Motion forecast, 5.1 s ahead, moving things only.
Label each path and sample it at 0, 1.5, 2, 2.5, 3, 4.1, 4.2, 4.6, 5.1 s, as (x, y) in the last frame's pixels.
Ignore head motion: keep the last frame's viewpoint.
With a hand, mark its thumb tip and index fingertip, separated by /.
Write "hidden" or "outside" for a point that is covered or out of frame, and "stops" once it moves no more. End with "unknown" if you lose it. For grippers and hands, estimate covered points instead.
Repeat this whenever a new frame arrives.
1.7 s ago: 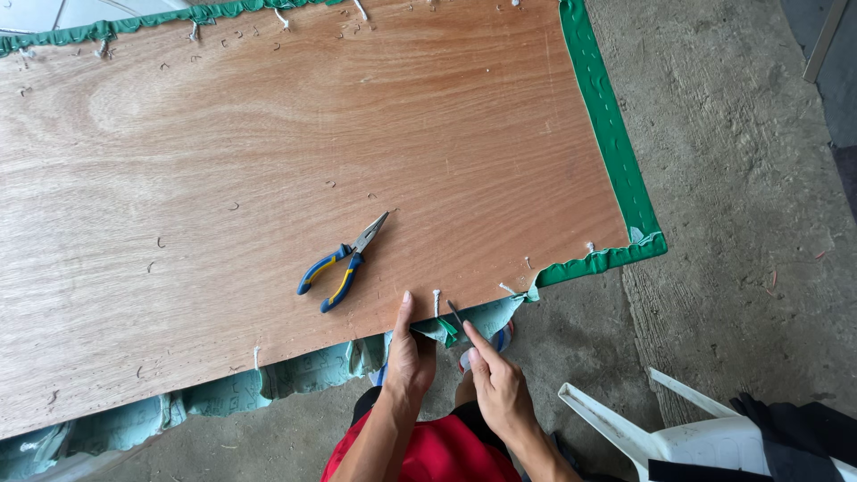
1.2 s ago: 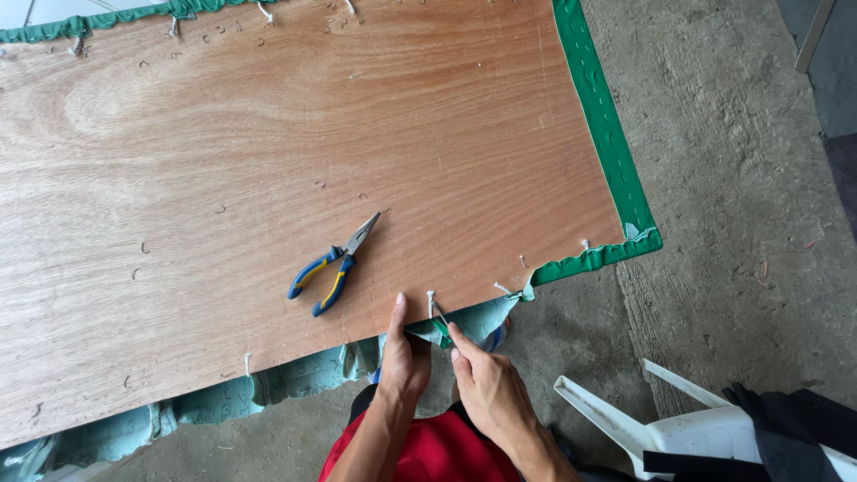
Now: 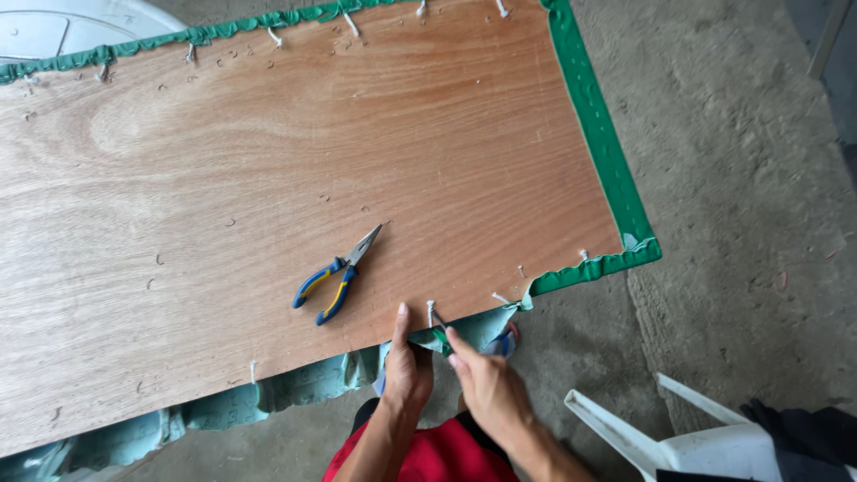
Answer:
blue and yellow needle-nose pliers: (344, 268) (344, 268) (344, 268) (344, 268) (344, 268) (394, 340) (428, 349) (446, 391) (443, 385)
bent-tip screwdriver with dark handle: (449, 331) (454, 341) (448, 330) (476, 269) (457, 242) stops
left hand: (401, 309)/(415, 302) (399, 313)/(415, 307) (399, 313)/(419, 306) (416, 331)/(440, 340) (428, 341)/(441, 351) (427, 350)/(437, 340) (426, 346)/(444, 345) (428, 337)/(443, 349) (423, 344)/(439, 362)
right hand: (454, 358)/(454, 333) (454, 362)/(451, 331) (451, 362)/(449, 324) (476, 298)/(487, 258) (376, 251)/(381, 225) (405, 353)/(383, 346) (431, 368)/(405, 360) (458, 430)/(423, 395) (451, 422)/(414, 394)

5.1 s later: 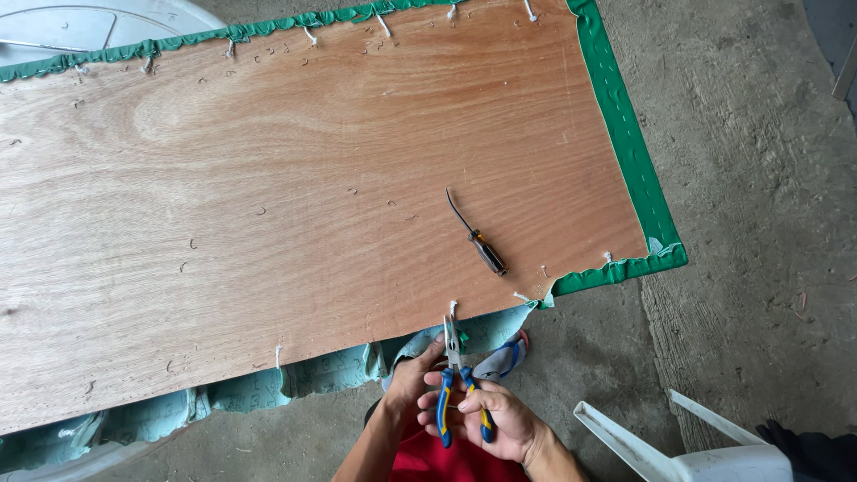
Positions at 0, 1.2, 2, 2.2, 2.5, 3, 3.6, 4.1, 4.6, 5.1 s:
blue and yellow needle-nose pliers: (457, 376) (459, 363) (463, 352) (462, 356) (468, 380) (561, 343) (563, 354) (538, 342) (526, 362) (572, 384)
left hand: (438, 335)/(453, 355) (433, 338)/(449, 343) (441, 343)/(456, 358) (439, 340)/(458, 350) (439, 342)/(459, 357) (519, 359)/(515, 339) (519, 352)/(523, 313) (511, 325)/(510, 321) (485, 310)/(507, 323) (472, 375)/(471, 384)
right hand: (465, 406)/(429, 380) (450, 371)/(460, 362) (449, 363)/(443, 359) (455, 369)/(461, 353) (476, 408)/(458, 375) (568, 360)/(533, 342) (571, 367)/(533, 356) (525, 352)/(520, 345) (515, 381)/(506, 356) (570, 405)/(550, 392)

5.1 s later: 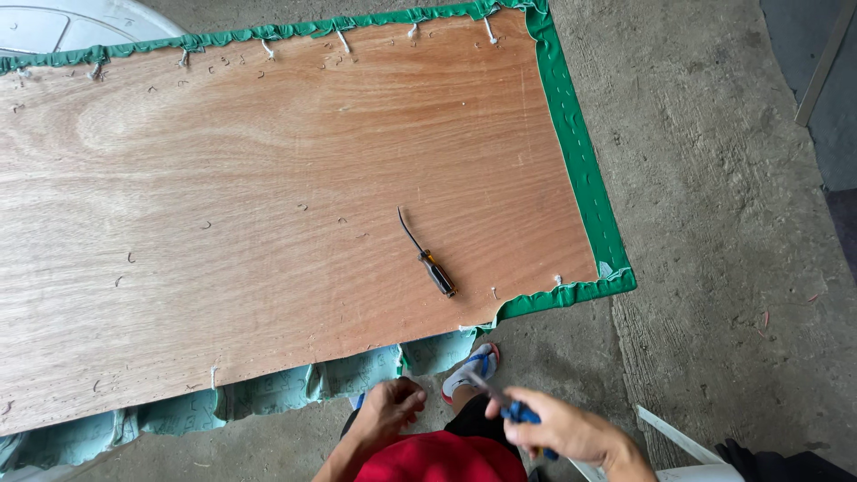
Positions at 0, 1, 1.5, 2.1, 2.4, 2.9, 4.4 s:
blue and yellow needle-nose pliers: (513, 411) (475, 232) stops
bent-tip screwdriver with dark handle: (426, 257) (442, 247) (544, 298) (528, 341) (572, 330) (637, 359) (538, 340)
left hand: (422, 395)/(422, 403) (397, 351)/(402, 352) (501, 359)/(487, 341) (456, 306)/(459, 299) (467, 328)/(468, 318) (421, 384)/(421, 381) (491, 318)/(482, 312)
right hand: (508, 434)/(493, 418) (437, 257)/(444, 240) (545, 314)/(541, 292) (544, 361)/(527, 332) (579, 348)/(569, 318) (632, 379)/(631, 348) (541, 358)/(535, 329)

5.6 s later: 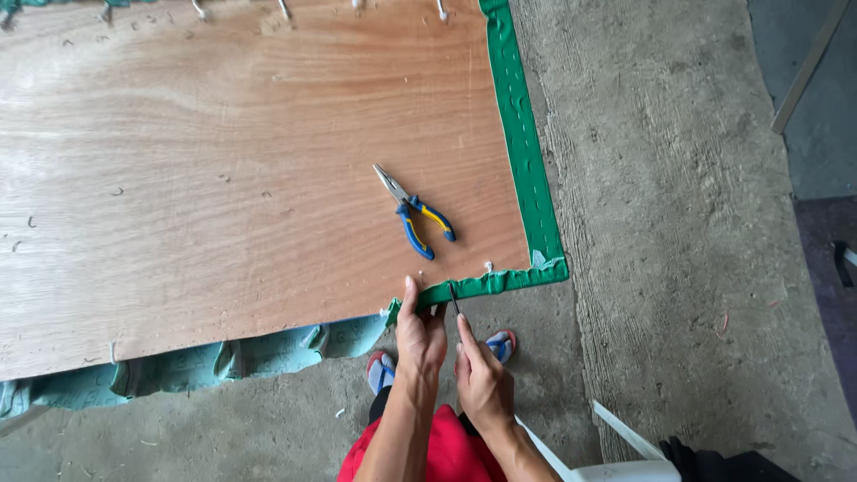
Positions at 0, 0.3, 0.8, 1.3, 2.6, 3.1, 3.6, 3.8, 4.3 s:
bent-tip screwdriver with dark handle: (461, 321) (467, 320) (456, 334) (449, 317) (448, 324) (484, 317) stops
right hand: (459, 348)/(462, 315) (470, 349)/(470, 319) (460, 364)/(460, 330) (460, 346)/(455, 314) (446, 351)/(449, 311) (487, 345)/(486, 316) (485, 336)/(484, 307) (477, 340)/(481, 312) (481, 343)/(481, 315)

